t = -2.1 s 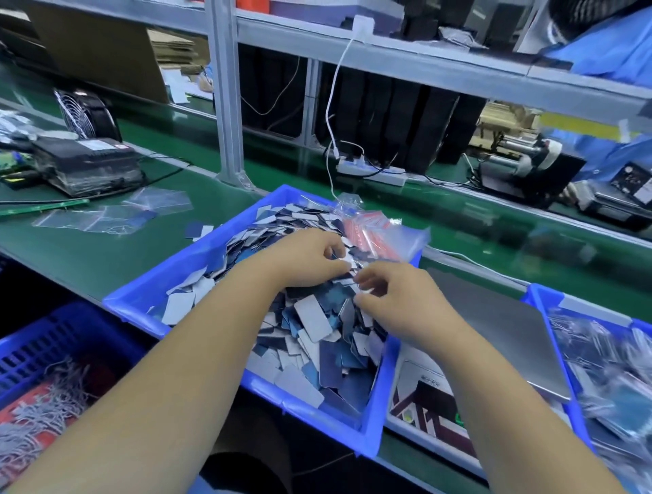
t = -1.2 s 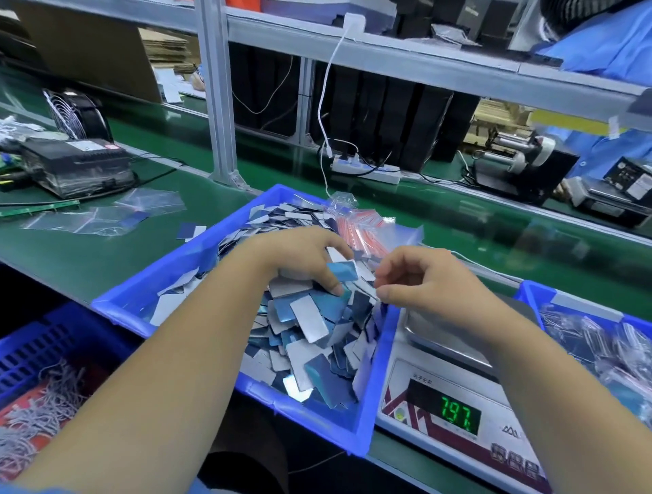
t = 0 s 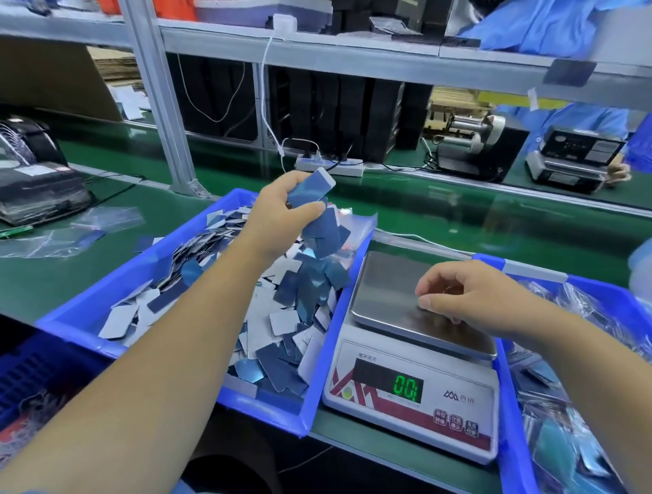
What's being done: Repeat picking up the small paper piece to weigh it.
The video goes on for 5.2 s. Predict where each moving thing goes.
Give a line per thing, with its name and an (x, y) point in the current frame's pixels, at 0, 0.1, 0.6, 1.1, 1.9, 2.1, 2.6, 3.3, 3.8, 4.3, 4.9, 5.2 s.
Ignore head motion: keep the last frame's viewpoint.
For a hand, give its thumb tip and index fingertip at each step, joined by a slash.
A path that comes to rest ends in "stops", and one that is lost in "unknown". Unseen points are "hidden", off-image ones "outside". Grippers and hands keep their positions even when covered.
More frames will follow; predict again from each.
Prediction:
handful of blue and white paper pieces: (318, 204) (320, 201) (436, 288) (427, 303) stops
single white paper piece: hidden hidden hidden hidden hidden hidden hidden hidden hidden (322, 310) (393, 261) (433, 285)
left hand: (319, 203)/(324, 190) (322, 198)/(326, 185) (436, 273)/(441, 266) (414, 255)/(428, 254) (401, 254)/(414, 258) (410, 262)/(422, 259) (387, 242)/(404, 239) (346, 307)/(350, 267) (327, 289)/(340, 280) (327, 305)/(334, 285) (385, 248)/(391, 243) (426, 275)/(434, 267)
right hand: (418, 301)/(417, 298) (421, 298)/(421, 296) (468, 279)/(464, 285) (462, 282)/(458, 289) (457, 274)/(449, 272) (445, 277)/(438, 257) (434, 286)/(424, 269) (448, 277)/(442, 278) (449, 278)/(442, 280) (449, 278)/(441, 282) (452, 276)/(445, 281) (454, 276)/(449, 282)

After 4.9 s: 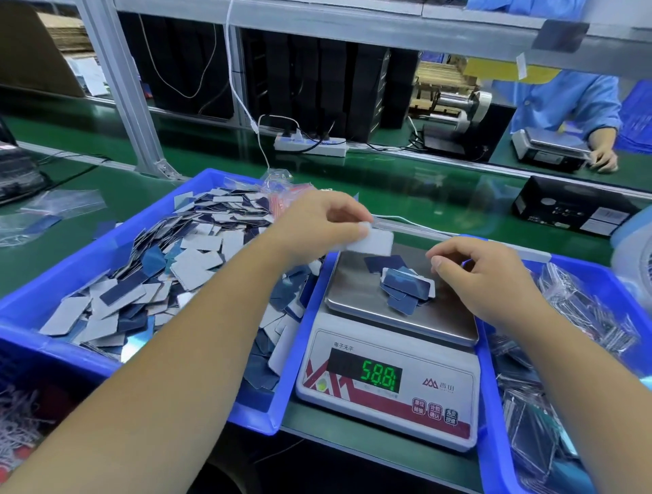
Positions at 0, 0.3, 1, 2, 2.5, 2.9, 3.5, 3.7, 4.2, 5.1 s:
handful of blue and white paper pieces: (405, 286) (405, 286) (405, 286) (405, 286) (405, 286) (405, 286) (405, 286) (403, 294) (401, 297) (415, 263)
single white paper piece: (371, 242) (413, 268) (402, 262) (402, 262) (402, 262) (402, 262) (402, 262) (397, 270) (398, 284) hidden
single white paper piece: hidden hidden hidden (351, 221) (400, 280) (400, 280) (400, 280) (399, 286) (394, 297) hidden
left hand: (363, 229)/(369, 223) (407, 257)/(415, 248) (328, 236)/(314, 237) (335, 218)/(353, 212) (392, 250)/(398, 249) (384, 250)/(393, 244) (396, 298)/(386, 278) (397, 325)/(401, 271) (392, 313)/(398, 278) (418, 317)/(409, 269)
right hand: (434, 258)/(426, 263) (436, 257)/(430, 264) (436, 259)/(428, 265) (439, 257)/(429, 265) (442, 256)/(432, 262) (440, 257)/(432, 261) (395, 333)/(392, 255) (392, 338)/(383, 265) (392, 328)/(391, 285) (408, 264)/(414, 271)

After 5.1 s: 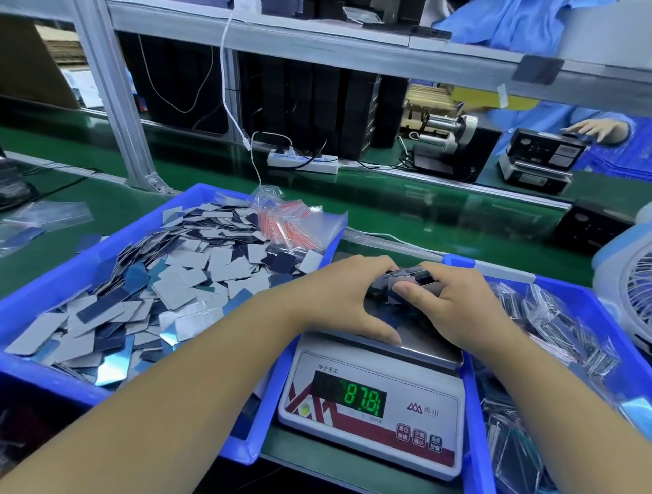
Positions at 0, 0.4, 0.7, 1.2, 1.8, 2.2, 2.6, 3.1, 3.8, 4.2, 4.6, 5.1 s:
handful of blue and white paper pieces: (399, 285) (392, 287) (404, 284) (414, 278) (394, 293) (395, 283) (400, 283) (392, 289) (397, 287) (391, 289) (391, 288) (402, 288)
left hand: (403, 339)/(395, 291) (383, 308)/(393, 285) (368, 300)/(405, 241) (367, 295)/(394, 241) (390, 299)/(402, 272) (383, 291)/(397, 272) (386, 289)/(400, 268) (382, 296)/(399, 260) (381, 266)/(396, 253) (380, 267)/(384, 263) (377, 258)/(384, 254) (378, 257)/(391, 261)
right hand: (394, 285)/(400, 293) (393, 290)/(395, 292) (409, 276)/(422, 296) (416, 265)/(420, 287) (396, 269)/(405, 296) (380, 300)/(389, 271) (388, 297)/(389, 256) (398, 306)/(395, 276) (393, 299)/(394, 269) (386, 303)/(387, 270) (384, 303)/(385, 258) (391, 292)/(395, 293)

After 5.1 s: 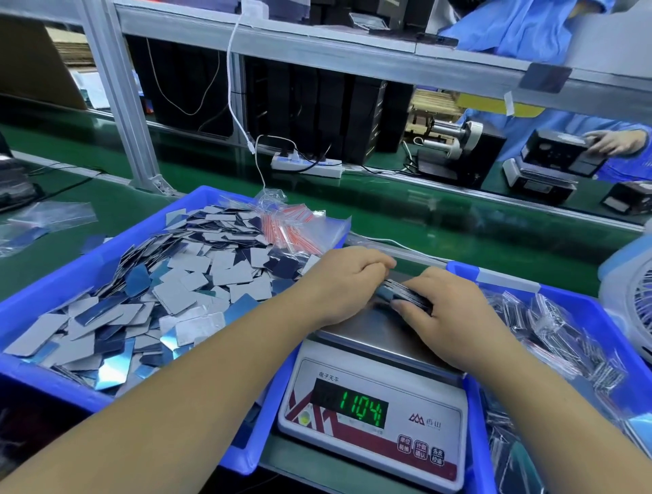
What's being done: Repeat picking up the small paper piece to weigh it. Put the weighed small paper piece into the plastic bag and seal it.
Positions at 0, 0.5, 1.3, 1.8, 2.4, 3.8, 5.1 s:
handful of blue and white paper pieces: (405, 295) (417, 297) (401, 299) (401, 299) (401, 286) (409, 270) (400, 301)
small clear zip bag: hidden hidden (326, 229) (326, 228) (345, 226) (374, 240) (346, 227)
left hand: (381, 264)/(394, 268) (394, 313)/(399, 264) (306, 262)/(337, 243) (315, 251)/(329, 251) (328, 227)/(334, 211) (385, 259)/(352, 272) (383, 239)/(379, 262)
right hand: (394, 299)/(398, 300) (400, 308)/(391, 281) (394, 309)/(392, 292) (393, 309)/(390, 293) (394, 298)/(394, 284) (404, 283)/(408, 257) (394, 309)/(391, 294)

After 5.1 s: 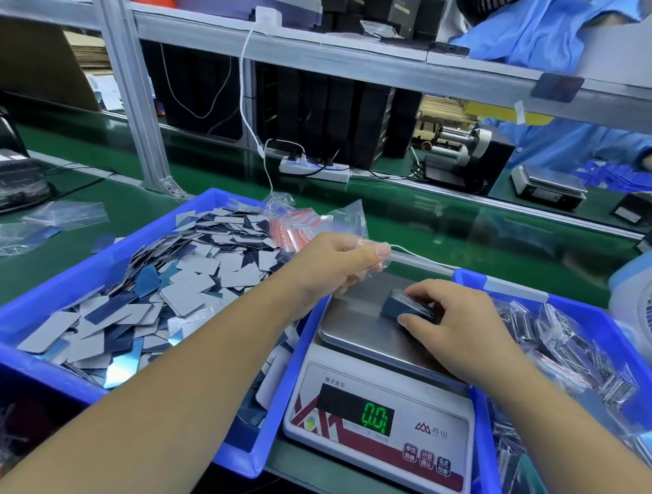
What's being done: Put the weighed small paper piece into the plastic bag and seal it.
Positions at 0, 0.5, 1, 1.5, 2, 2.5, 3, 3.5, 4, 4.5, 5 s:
handful of blue and white paper pieces: (407, 308) (408, 282) (425, 274) (424, 270) (413, 281) (402, 266) (388, 265) (401, 265) (395, 279) (394, 305) (399, 310)
small clear zip bag: (354, 232) (362, 231) (378, 239) (382, 243) (384, 244) (380, 246) (387, 257) (400, 263) (397, 278) (395, 299) (400, 303)
left hand: (391, 245)/(388, 268) (399, 248)/(403, 270) (396, 250)/(389, 274) (399, 258)/(400, 281) (401, 280)/(409, 263) (394, 268)/(396, 261) (412, 289)/(413, 272) (407, 283)/(421, 259) (407, 297)/(417, 270) (406, 295)/(414, 274) (404, 280)/(405, 277)
right hand: (401, 315)/(398, 300) (403, 293)/(404, 275) (414, 285)/(423, 264) (411, 279)/(422, 267) (399, 291)/(406, 272) (402, 291)/(413, 270) (417, 280)/(413, 278) (420, 274)/(423, 276) (409, 290)/(407, 292) (410, 288)/(409, 286) (422, 279)/(429, 262)

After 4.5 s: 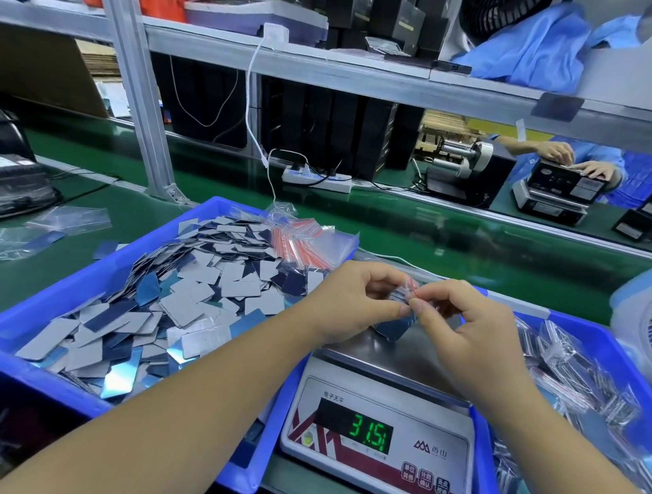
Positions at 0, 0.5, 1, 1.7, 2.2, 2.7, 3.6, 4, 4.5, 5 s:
handful of blue and white paper pieces: (394, 320) (400, 325) (397, 319) (403, 335) (403, 333) (403, 335) (404, 334) (404, 332) (406, 337) (402, 331)
small clear zip bag: (395, 314) (401, 318) (398, 313) (403, 330) (403, 328) (403, 329) (404, 327) (404, 326) (407, 331) (400, 329)
left hand: (407, 310)/(414, 288) (405, 295)/(406, 292) (397, 292)/(394, 288) (410, 302)/(412, 302) (415, 303)/(413, 302) (409, 300)/(410, 300) (400, 303)/(401, 302) (390, 304)/(389, 303) (395, 296)/(396, 302) (362, 267)/(365, 282)
right hand: (411, 303)/(410, 302) (422, 294)/(430, 278) (424, 297)/(442, 279) (415, 303)/(427, 288) (416, 302)/(432, 288) (414, 306)/(429, 293) (414, 308)/(441, 302) (415, 311)/(440, 306) (424, 305)/(442, 306) (424, 307)/(424, 314)

